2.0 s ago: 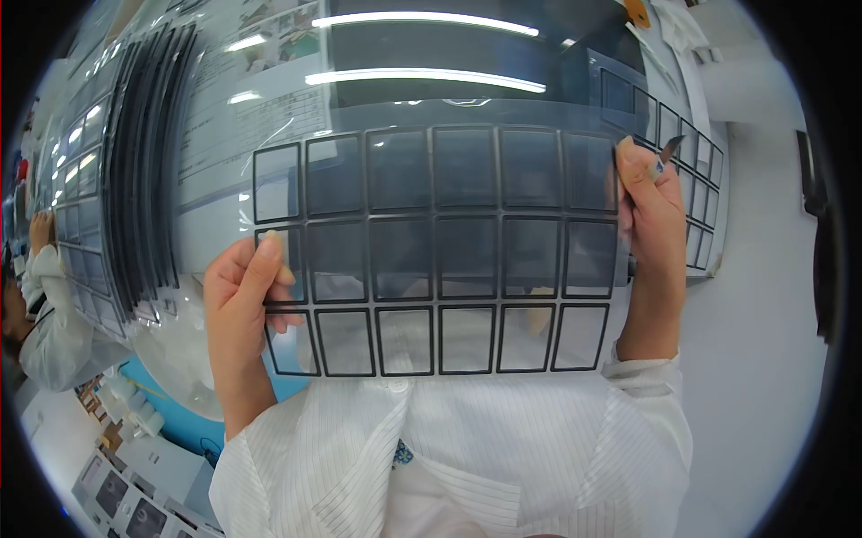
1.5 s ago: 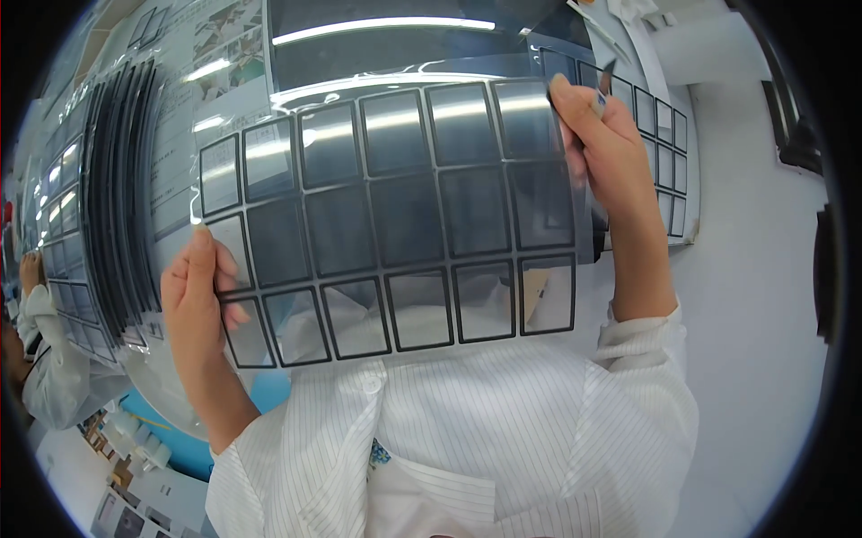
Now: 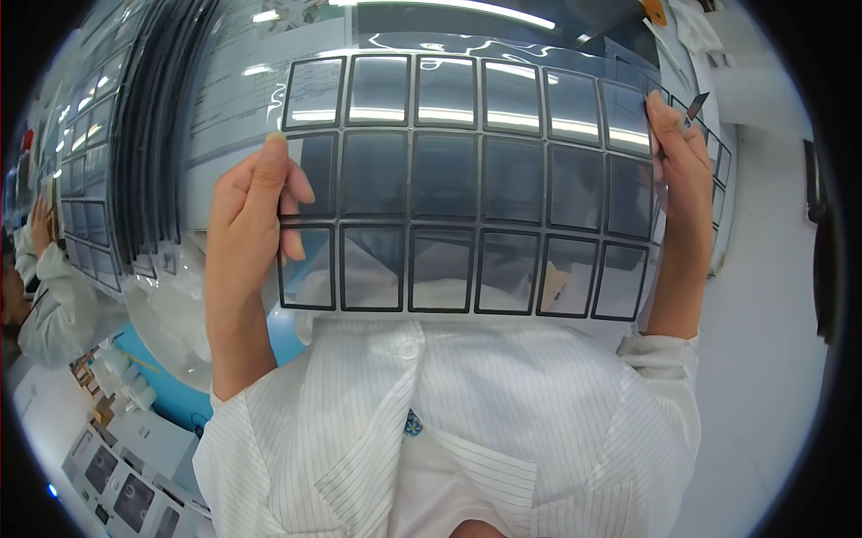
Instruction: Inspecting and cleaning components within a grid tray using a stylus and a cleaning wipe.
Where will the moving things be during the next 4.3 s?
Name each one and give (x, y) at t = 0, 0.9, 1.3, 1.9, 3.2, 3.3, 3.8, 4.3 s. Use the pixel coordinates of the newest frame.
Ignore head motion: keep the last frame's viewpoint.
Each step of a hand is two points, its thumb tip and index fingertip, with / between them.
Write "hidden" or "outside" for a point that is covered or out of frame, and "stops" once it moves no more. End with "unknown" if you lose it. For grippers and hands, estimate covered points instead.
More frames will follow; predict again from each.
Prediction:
clear sheet with black frame grid: (471, 182) (469, 177) (481, 176) (502, 148) (520, 134) (521, 129) stops
small metal blade tool: (692, 110) (705, 120) (715, 127) (725, 97) (737, 89) stops
left hand: (271, 135)/(299, 198) (280, 134)/(332, 190) (277, 128)/(349, 191) (348, 69)/(338, 143) (351, 63)/(348, 134) (353, 64)/(349, 134) (340, 66)/(340, 135) (345, 65)/(346, 134)
right hand: (659, 95)/(657, 151) (668, 106)/(665, 148) (683, 111)/(674, 142) (696, 91)/(678, 82) (708, 84)/(696, 75) (709, 84)/(697, 73) (702, 79)/(687, 61) (712, 86)/(697, 71)

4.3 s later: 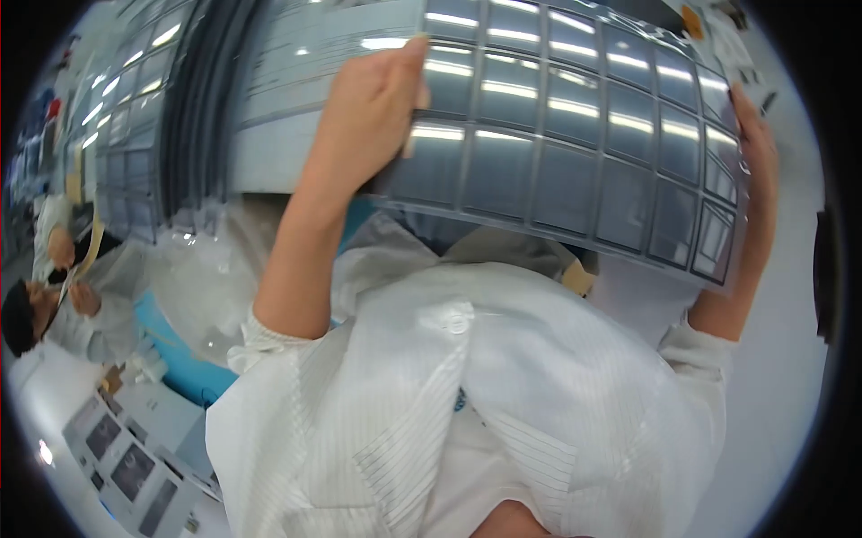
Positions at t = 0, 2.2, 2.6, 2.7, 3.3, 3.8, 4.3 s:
clear sheet with black frame grid: (572, 118) (584, 131) (597, 139) (592, 136) (588, 129) (577, 121) (702, 177)
small metal blade tool: (766, 104) hidden hidden hidden hidden (727, 121) (787, 188)
left hand: (421, 39)/(413, 106) (423, 43)/(409, 106) (411, 41)/(399, 105) (407, 40)/(396, 104) (397, 40)/(391, 104) (389, 42)/(395, 103) (633, 92)/(606, 125)
right hand: (746, 101)/(732, 86) (735, 93)/(716, 79) (729, 87)/(718, 108) (725, 83)/(716, 106) (718, 77)/(710, 112) (708, 98)/(705, 145) (775, 163)/(762, 179)

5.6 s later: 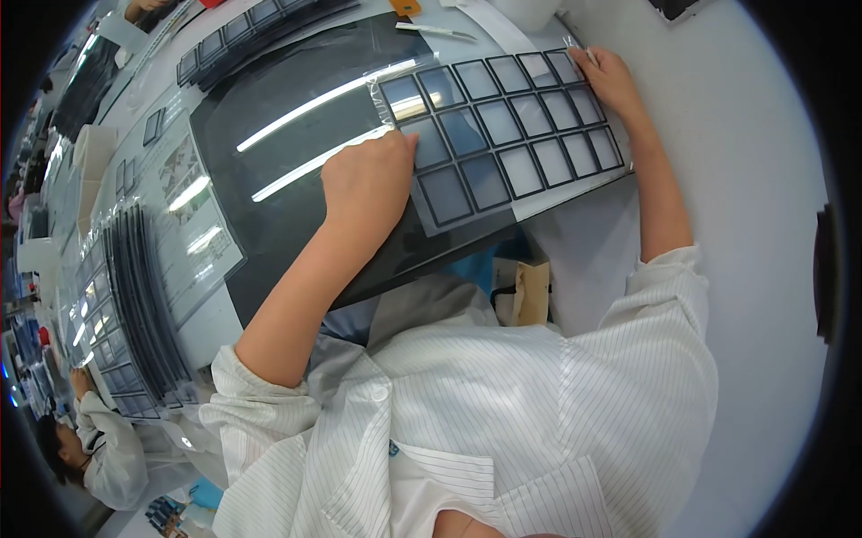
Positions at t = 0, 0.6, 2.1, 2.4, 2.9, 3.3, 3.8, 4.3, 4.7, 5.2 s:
clear sheet with black frame grid: (509, 128) (521, 126) (317, 279) (324, 277) (288, 304) (287, 301) (285, 305) (280, 304) (293, 301) (282, 282)
small metal blade tool: (590, 55) (582, 39) (403, 128) (405, 129) (254, 337) (247, 353) (262, 343) (279, 333) (341, 303) (483, 210)
left hand: (413, 142)/(387, 163) (410, 145)/(396, 153) (242, 343)/(248, 344) (261, 358)/(278, 359) (264, 356)/(283, 352) (260, 350)/(281, 346) (256, 356)/(282, 355) (257, 355)/(279, 356) (259, 353)/(279, 354) (258, 359)/(278, 362)
right hand: (567, 51)/(584, 70) (567, 43)/(588, 65) (371, 154)/(390, 155) (374, 152)/(397, 150) (267, 332)/(246, 337) (255, 345)/(242, 349) (256, 346)/(247, 346) (289, 330)/(280, 328) (354, 297)/(340, 298) (500, 195)/(489, 191)

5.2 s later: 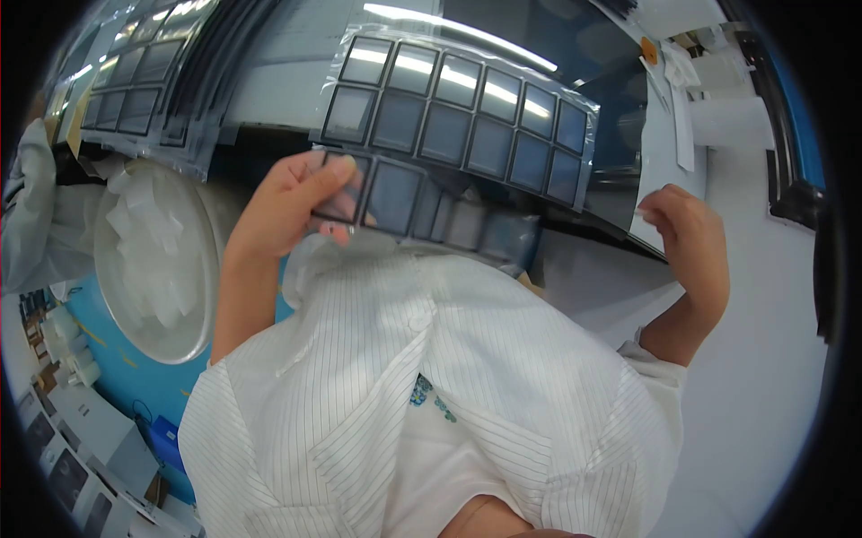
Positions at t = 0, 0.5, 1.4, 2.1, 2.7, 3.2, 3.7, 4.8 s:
clear sheet with black frame grid: (465, 117) (465, 117) (465, 117) (465, 117) (451, 140) (449, 171) (409, 174) (409, 184)
small metal blade tool: (641, 213) (622, 175) outside (612, 238) (608, 232) (616, 179) (366, 138) (353, 145)
clear strip of black frames: (418, 204) (522, 183) outside outside stops
left hand: (354, 163)/(362, 185) (495, 59)/(474, 111) outside (316, 140)/(328, 170) (306, 159)/(320, 184) (329, 167)/(314, 153) (343, 170)/(344, 112) (343, 165)/(347, 108)
right hand: (659, 214)/(657, 206) (618, 250)/(560, 172) outside (589, 236)/(590, 242) (567, 225)/(551, 243) (581, 190)/(577, 178) (388, 143)/(361, 131) (381, 140)/(368, 138)

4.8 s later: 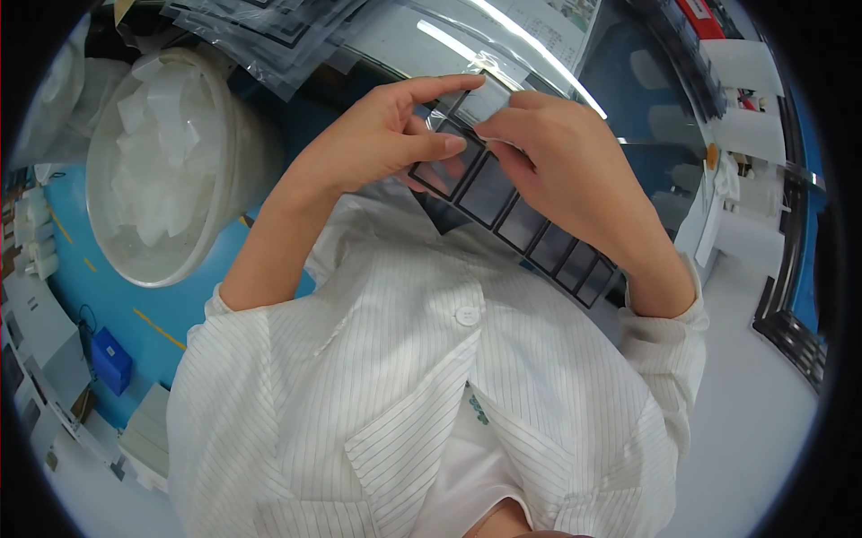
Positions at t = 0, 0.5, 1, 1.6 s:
clear sheet with black frame grid: (528, 202) (539, 189) (580, 192) (580, 192)
small metal blade tool: (478, 134) (568, 216) (655, 293) (668, 254)
clear strip of black frames: hidden hidden (510, 219) (665, 193)
left hand: (464, 151)/(475, 92) (461, 152)/(469, 89) (468, 147)/(469, 83) (760, 112)/(760, 72)
right hand: (509, 145)/(497, 136) (587, 229)/(581, 217) (664, 291)/(664, 284) (631, 297)/(634, 234)

